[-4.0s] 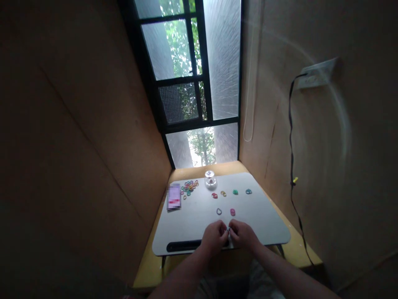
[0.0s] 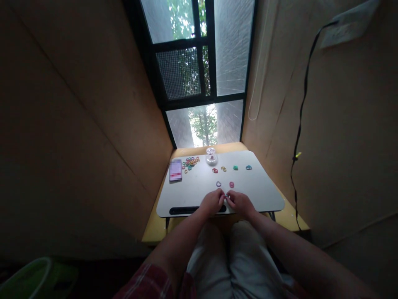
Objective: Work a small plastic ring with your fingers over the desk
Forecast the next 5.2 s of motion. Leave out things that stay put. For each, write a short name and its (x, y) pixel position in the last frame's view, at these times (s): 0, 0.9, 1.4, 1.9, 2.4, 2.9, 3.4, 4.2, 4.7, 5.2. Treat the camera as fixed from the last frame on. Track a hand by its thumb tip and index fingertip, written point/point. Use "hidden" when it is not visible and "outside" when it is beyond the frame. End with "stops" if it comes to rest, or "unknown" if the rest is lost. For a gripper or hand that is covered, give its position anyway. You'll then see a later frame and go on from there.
small purple plastic ring: (225, 196) (225, 195) (225, 194) (224, 195) (225, 197) (225, 197) (216, 191) (212, 192) stops
left hand: (223, 196)/(223, 196) (223, 194)/(223, 196) (223, 194)/(222, 195) (223, 194)/(222, 195) (223, 196)/(223, 197) (224, 199)/(223, 200) (214, 192)/(214, 193) (211, 192)/(211, 195) (213, 194)/(210, 196) (213, 196)/(210, 198)
right hand: (226, 197)/(227, 198) (227, 196)/(227, 198) (226, 195)/(227, 197) (227, 195)/(227, 198) (226, 197)/(227, 199) (227, 198)/(228, 200) (218, 193)/(220, 197) (214, 194)/(216, 197) stops

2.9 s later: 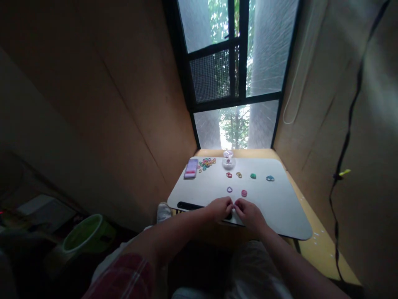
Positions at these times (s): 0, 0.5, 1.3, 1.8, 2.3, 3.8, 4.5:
small purple plastic ring: (233, 206) (224, 197) (220, 197) (221, 197) (221, 199) stops
left hand: (233, 207)/(232, 208) (222, 197)/(222, 198) (219, 196)/(219, 199) (221, 199)/(218, 200) (220, 201)/(218, 202) stops
right hand: (235, 207)/(236, 210) (225, 199)/(227, 204) (222, 199)/(223, 203) (223, 198)/(223, 201) (223, 201)/(223, 203) stops

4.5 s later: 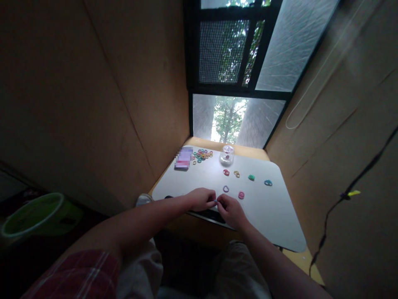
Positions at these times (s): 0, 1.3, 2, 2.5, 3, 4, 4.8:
small purple plastic ring: (216, 201) (217, 203) (216, 203) (216, 202) (215, 202) (220, 210) (232, 206)
left hand: (215, 204)/(213, 202) (214, 205)/(212, 204) (214, 206)/(211, 204) (214, 206)/(212, 204) (214, 206)/(211, 204) (220, 221)/(215, 217) (227, 207)/(228, 207)
right hand: (219, 203)/(218, 207) (219, 203)/(218, 206) (218, 204)/(217, 207) (218, 203)/(217, 207) (217, 203)/(216, 205) (223, 215)/(221, 215) (233, 209)/(231, 212)

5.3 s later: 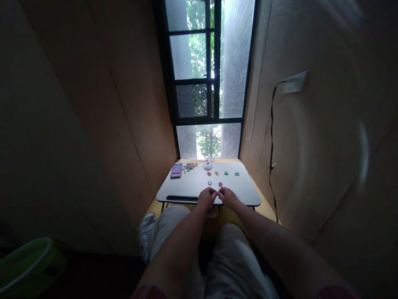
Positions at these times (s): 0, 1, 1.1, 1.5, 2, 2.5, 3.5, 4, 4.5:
left hand: (216, 193)/(216, 194) (220, 198)/(219, 198) (219, 198)/(219, 199) (220, 198)/(219, 196) (221, 198)/(219, 200) (221, 198)/(219, 201) (221, 200)/(218, 202) (220, 201)/(219, 203) (217, 199)/(215, 200)

